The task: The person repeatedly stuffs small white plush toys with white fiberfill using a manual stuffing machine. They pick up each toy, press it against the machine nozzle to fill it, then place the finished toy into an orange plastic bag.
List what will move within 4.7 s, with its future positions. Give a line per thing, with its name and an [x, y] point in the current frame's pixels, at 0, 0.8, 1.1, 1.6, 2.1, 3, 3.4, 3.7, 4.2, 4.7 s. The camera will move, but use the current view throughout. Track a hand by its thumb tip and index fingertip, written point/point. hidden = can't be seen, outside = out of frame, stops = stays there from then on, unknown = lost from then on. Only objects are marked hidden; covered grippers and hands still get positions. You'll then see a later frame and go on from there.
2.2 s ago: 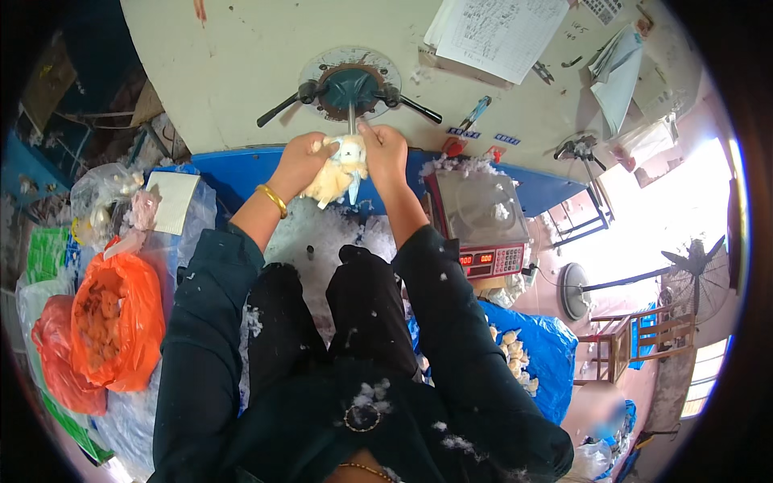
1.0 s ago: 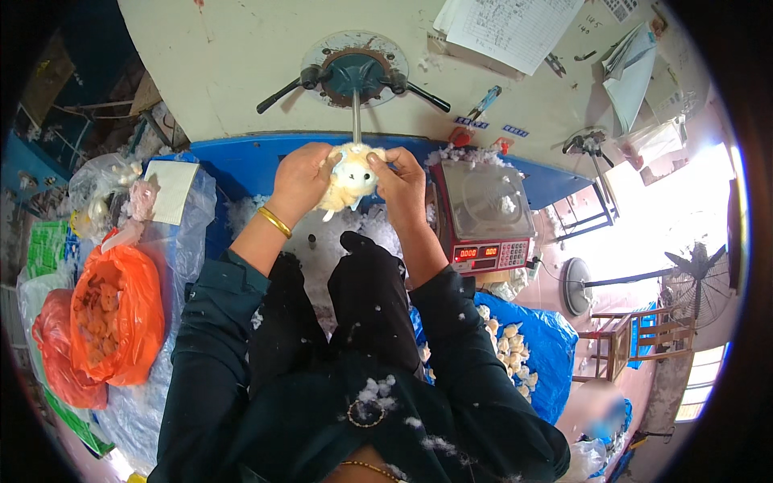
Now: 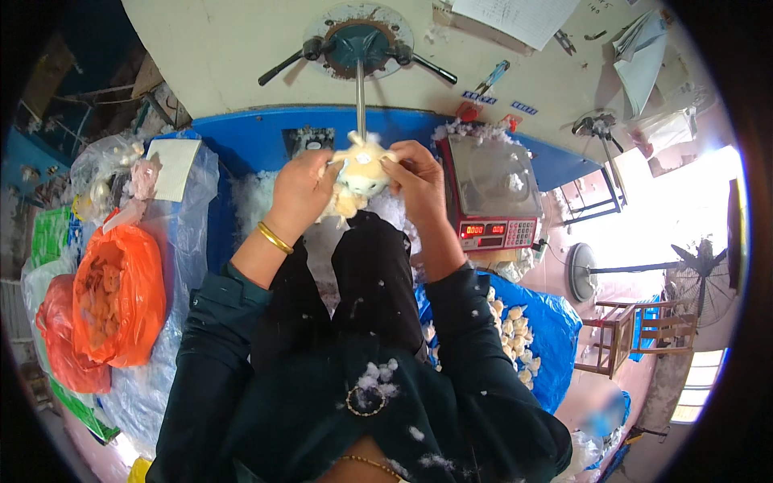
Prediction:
cream plush toy with blue tip: [347, 202] [377, 194] [364, 196] [358, 179] [356, 115] [370, 153] [355, 150] [357, 156] [479, 321] hidden
cream plush toy with blue tip: [329, 208] [309, 230] [339, 244] [323, 217] [326, 144] [345, 191] [327, 180] [330, 194] [328, 216] [363, 199]
left hand: [337, 166]/[332, 161] [324, 198]/[323, 181] [355, 215]/[351, 192] [341, 168]/[343, 168] [340, 105]/[341, 107] [349, 149]/[345, 147] [328, 141]/[330, 134] [334, 154]/[333, 146] [341, 178]/[342, 176] [340, 211]/[338, 186]
right hand: [385, 165]/[394, 158] [384, 184]/[386, 187] [373, 185]/[376, 200] [370, 159]/[376, 170] [368, 95]/[368, 103] [383, 130]/[387, 128] [369, 145]/[375, 141] [375, 148]/[384, 146] [453, 279]/[454, 269] [381, 188]/[359, 200]

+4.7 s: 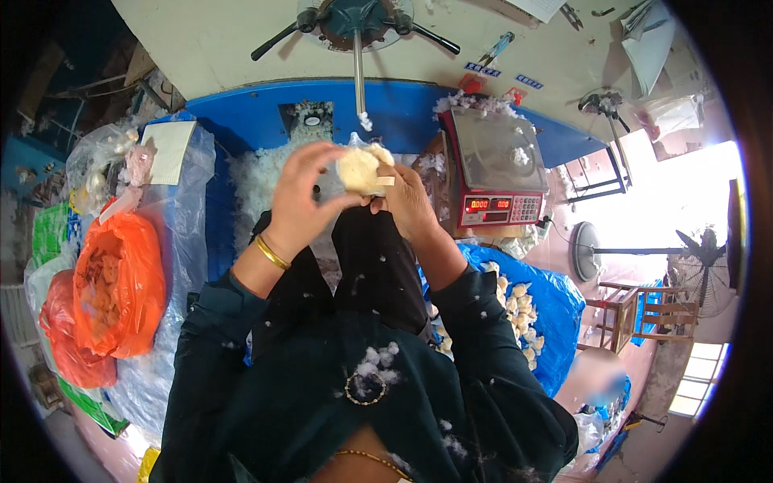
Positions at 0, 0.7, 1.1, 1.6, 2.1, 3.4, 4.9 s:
cream plush toy with blue tip: [364, 170] [361, 165] [356, 74] [369, 114] [358, 121] hidden hidden
left hand: [340, 183]/[337, 156] [344, 146]/[350, 151] [344, 56]/[349, 64] [351, 99]/[349, 107] [337, 110]/[344, 112] [123, 275]/[106, 260] [337, 205]/[324, 174]
right hand: [382, 159]/[360, 171] [375, 144]/[377, 148] [367, 47]/[363, 55] [382, 88]/[387, 97] [376, 98]/[382, 103] [522, 286]/[528, 290] [336, 168]/[341, 180]

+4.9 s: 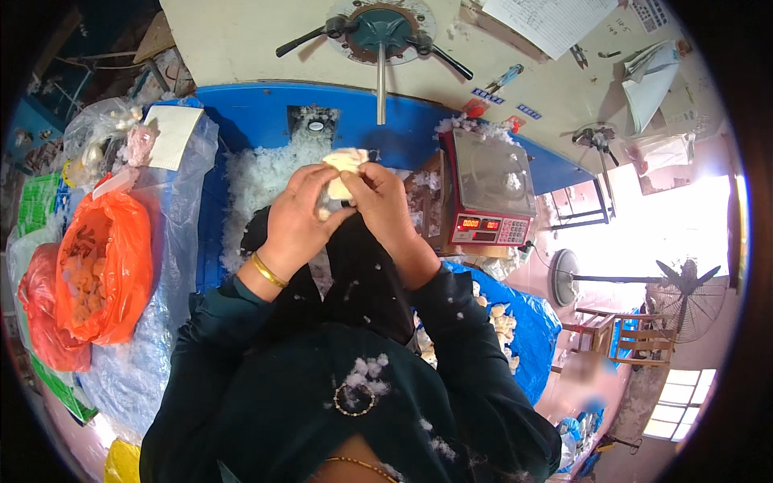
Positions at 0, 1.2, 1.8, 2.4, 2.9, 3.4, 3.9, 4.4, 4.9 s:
cream plush toy with blue tip: [344, 173] [370, 120] [366, 134] [370, 148] [492, 180] [485, 181] hidden hidden hidden
cream plush toy with blue tip: hidden [342, 134] [337, 144] [323, 172] [329, 203] [336, 206] [348, 200] [365, 185] [352, 186]
left hand: [345, 210]/[336, 178] [359, 97]/[358, 101] [352, 111]/[344, 116] [345, 145]/[336, 143] [339, 188]/[344, 176] [335, 211]/[351, 180] [343, 199]/[366, 173] [344, 198]/[339, 173] [340, 186]/[346, 173]
right hand: [345, 174]/[348, 186] [385, 96]/[391, 107] [388, 113]/[395, 116] [410, 141]/[411, 139] [519, 186]/[513, 191] [481, 152]/[492, 144] [431, 215]/[428, 196] [369, 190]/[383, 187] [361, 184]/[365, 175]

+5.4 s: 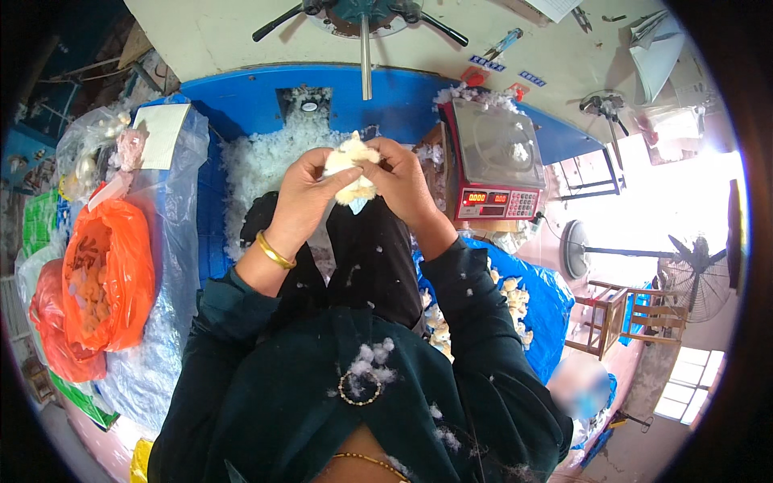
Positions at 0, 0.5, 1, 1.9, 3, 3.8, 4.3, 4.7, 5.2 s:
cream plush toy with blue tip: [353, 170] [360, 165] [361, 61] [365, 106] [499, 267] hidden hidden hidden hidden
cream plush toy with blue tip: hidden hidden hidden hidden hidden [95, 229] [230, 141] [343, 150] [345, 164]
cream plush toy with blue tip: hidden hidden hidden hidden hidden [116, 250] [215, 230] [268, 221] [306, 220]
cream plush toy with blue tip: hidden hidden hidden hidden hidden hidden [202, 172] [265, 165] [307, 156]
left hand: [352, 170]/[345, 160] [339, 146]/[349, 140] [350, 41]/[349, 49] [345, 87]/[337, 92] [133, 206]/[134, 205] [101, 250]/[96, 248] [219, 174]/[216, 148] [282, 158]/[281, 147] [330, 162]/[327, 155]
right hand: [355, 162]/[357, 155] [368, 148]/[368, 148] [369, 34]/[368, 42] [383, 82]/[388, 84] [498, 238]/[504, 241] [470, 202]/[469, 200] [296, 162]/[294, 137] [351, 148]/[341, 143] [358, 152]/[365, 143]

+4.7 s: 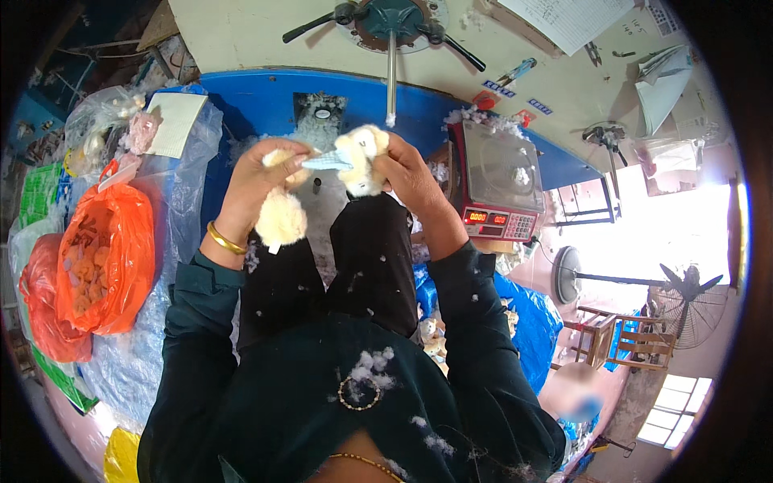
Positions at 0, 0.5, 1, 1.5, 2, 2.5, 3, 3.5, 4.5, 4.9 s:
cream plush toy with blue tip: [361, 158] [362, 172] [379, 110] [383, 95] [380, 117] [391, 121] [390, 124] [412, 178] hidden hidden
cream plush toy with blue tip: [281, 219] [318, 222] [347, 157] [351, 141] [346, 157] [353, 171] [352, 174] [335, 196] [380, 179] [382, 114]
cream plush toy with blue tip: [285, 164] [326, 160] hidden hidden hidden hidden hidden [353, 143] [343, 163] [346, 139]
left hand: [303, 159]/[303, 148] [348, 168]/[344, 161] [366, 94]/[365, 96] [368, 81]/[371, 84] [359, 99]/[362, 93] [366, 114]/[366, 106] [368, 119]/[367, 111] [354, 125]/[356, 129] [370, 177]/[373, 162] [371, 101]/[360, 100]
right hand: [369, 157]/[359, 151] [375, 161]/[382, 154] [393, 92]/[398, 105] [397, 73]/[399, 83] [399, 99]/[407, 105] [407, 98]/[414, 101] [414, 106]/[417, 106] [437, 181]/[443, 181] [387, 167]/[387, 165] [397, 97]/[397, 108]

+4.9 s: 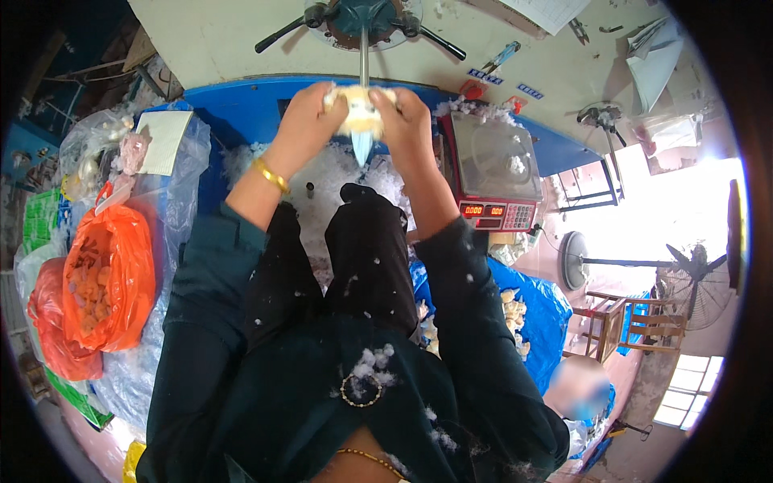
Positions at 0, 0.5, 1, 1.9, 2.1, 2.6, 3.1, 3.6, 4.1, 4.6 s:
cream plush toy with blue tip: [360, 115] [357, 101] [358, 118] [363, 129] [398, 200] hidden hidden hidden hidden hidden
cream plush toy with blue tip: [324, 145] [327, 116] [330, 89] [329, 103] [323, 141] [352, 162] [348, 159] [362, 118] [360, 99] [362, 124]
left hand: [346, 103]/[337, 102] [343, 83]/[344, 83] [334, 103]/[341, 96] [337, 120]/[338, 114] [327, 142]/[330, 126] [341, 158]/[345, 154] [343, 159]/[336, 152] [343, 105]/[343, 109] [338, 84]/[339, 95] [337, 109]/[332, 111]
right hand: [373, 95]/[375, 106] [373, 78]/[376, 88] [370, 105]/[381, 110] [385, 117]/[393, 118] [420, 198]/[419, 193] [358, 172]/[362, 163] [378, 145]/[365, 154] [378, 101]/[381, 117] [376, 73]/[374, 86] [382, 103]/[391, 106]

